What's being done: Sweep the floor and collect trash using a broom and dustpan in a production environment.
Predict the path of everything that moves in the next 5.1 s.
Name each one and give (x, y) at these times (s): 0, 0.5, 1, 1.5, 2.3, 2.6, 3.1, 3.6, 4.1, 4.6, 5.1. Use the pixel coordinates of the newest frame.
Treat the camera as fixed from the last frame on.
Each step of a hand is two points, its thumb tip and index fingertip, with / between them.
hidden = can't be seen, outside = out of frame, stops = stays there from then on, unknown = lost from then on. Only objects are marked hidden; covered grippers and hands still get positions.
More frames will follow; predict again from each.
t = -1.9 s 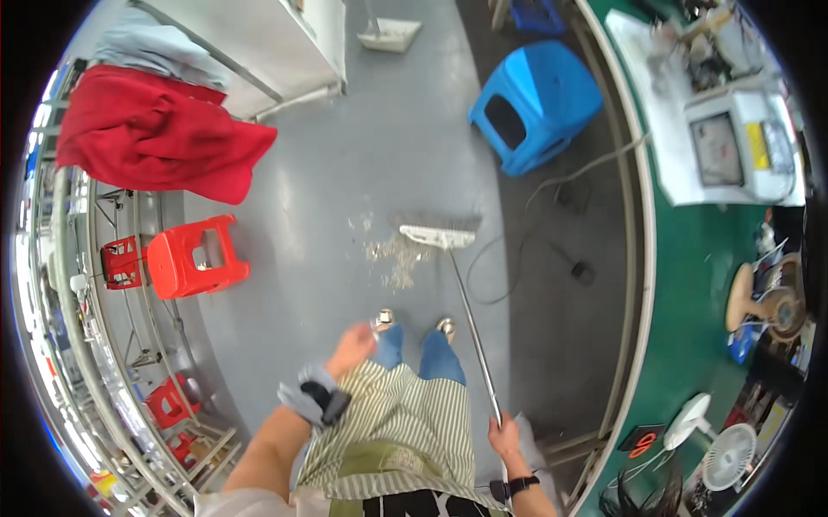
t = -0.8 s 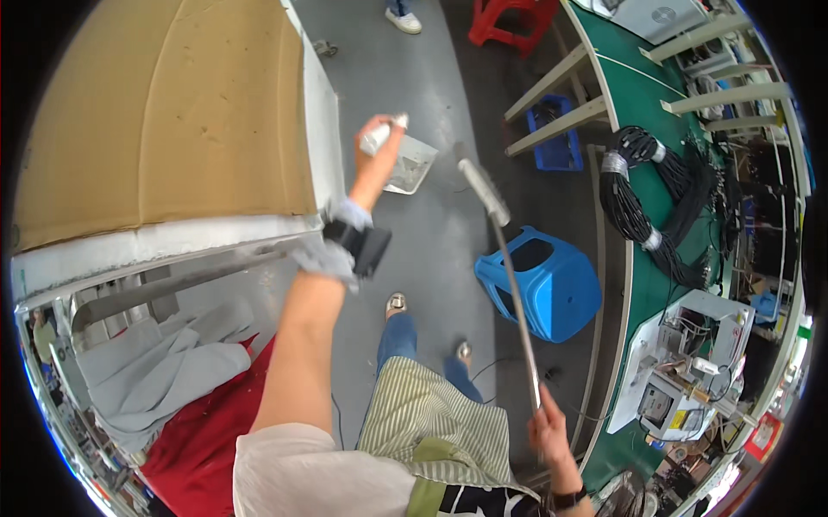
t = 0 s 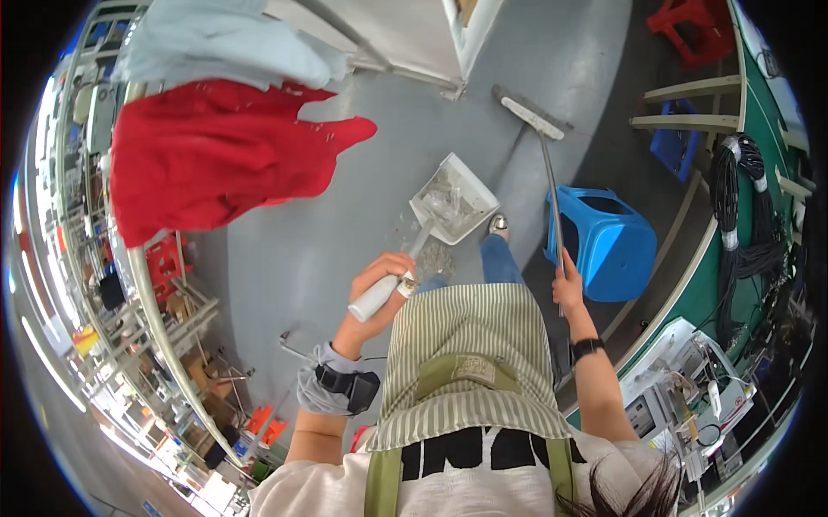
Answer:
broom with white head and metal handle: (552, 187) (500, 288) (452, 372) (462, 358) (461, 335) stops
white long-handled dustpan: (449, 204) (399, 279) (419, 314) (444, 340) (444, 303) (443, 299) (440, 299) (440, 299) (437, 294) (438, 296) (441, 302)
crumpled clear plastic scraps: (445, 200) (388, 286) (417, 322) (445, 346) (439, 258) (445, 264) (447, 260) (444, 266) (430, 274) (419, 283) (420, 322)
left hand: (408, 287)/(406, 280) (364, 335)/(360, 333) (365, 348)/(362, 345) (381, 372)/(380, 368) (357, 396)/(341, 405) (344, 381)/(341, 390) (350, 378)/(338, 374) (350, 377)/(347, 376) (343, 375)/(333, 381) (345, 370)/(337, 379) (346, 378)/(332, 386)
right hand: (558, 273)/(562, 252) (493, 364)/(503, 345) (409, 401)/(418, 397) (408, 348)/(406, 347) (424, 267)/(427, 271) (444, 275)/(449, 273) (444, 268)/(451, 265) (447, 276)/(456, 271) (438, 285)/(440, 281) (426, 285)/(429, 278) (428, 322)/(428, 316)

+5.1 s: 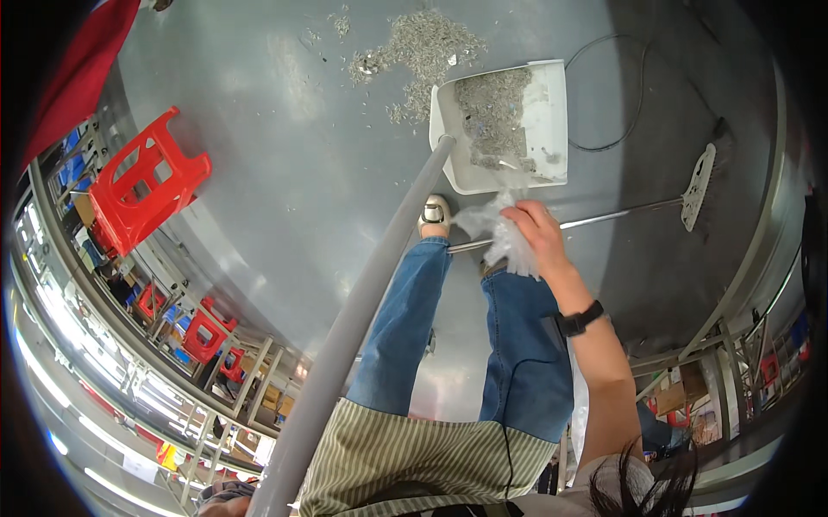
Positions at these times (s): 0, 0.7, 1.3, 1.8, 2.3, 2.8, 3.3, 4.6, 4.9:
broom with white head and metal handle: (595, 218) (595, 218) (595, 218) (595, 218) (581, 188) (621, 276) (618, 315) (695, 251) (614, 104)
white long-handled dustpan: (492, 129) (593, 180) (469, 114) (497, 216) (352, 150) (375, 296) (336, 309) (262, 320) (304, 309)
crumpled clear plastic scraps: (505, 233) (562, 378) (571, 407) hidden hidden hidden hidden hidden hidden
left hand: outside (161, 409)/(169, 346) (31, 279)/(42, 225) (133, 503)/(122, 468) unknown
right hand: (519, 224)/(511, 210) (560, 402)/(574, 391) (579, 400)/(581, 392) (519, 341)/(518, 332) (495, 191)/(496, 197) (561, 340)/(579, 325) (582, 344)/(595, 323) (692, 365)/(704, 326) (634, 189)/(634, 149)

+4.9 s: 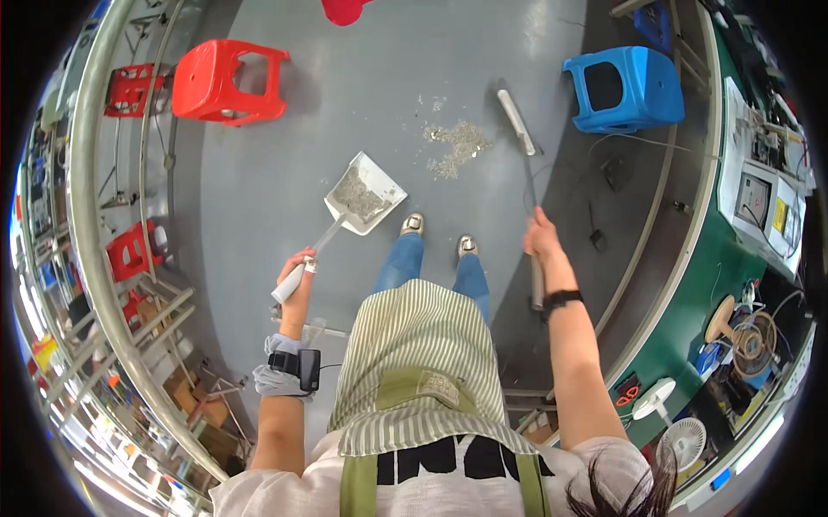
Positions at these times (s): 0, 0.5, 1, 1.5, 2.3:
broom with white head and metal handle: (530, 187) (506, 164) (496, 190) (449, 191) (443, 191)
white long-handled dustpan: (361, 198) (384, 244) (412, 265) (418, 250) (414, 247)
left hand: (310, 268)/(311, 263) (359, 333)/(359, 331) (405, 358)/(397, 350) (391, 373)/(395, 372) (384, 403)/(382, 406)
right hand: (528, 224)/(533, 211) (523, 214)/(521, 193) (528, 252)/(525, 228) (464, 246)/(472, 230) (465, 164)/(465, 160)

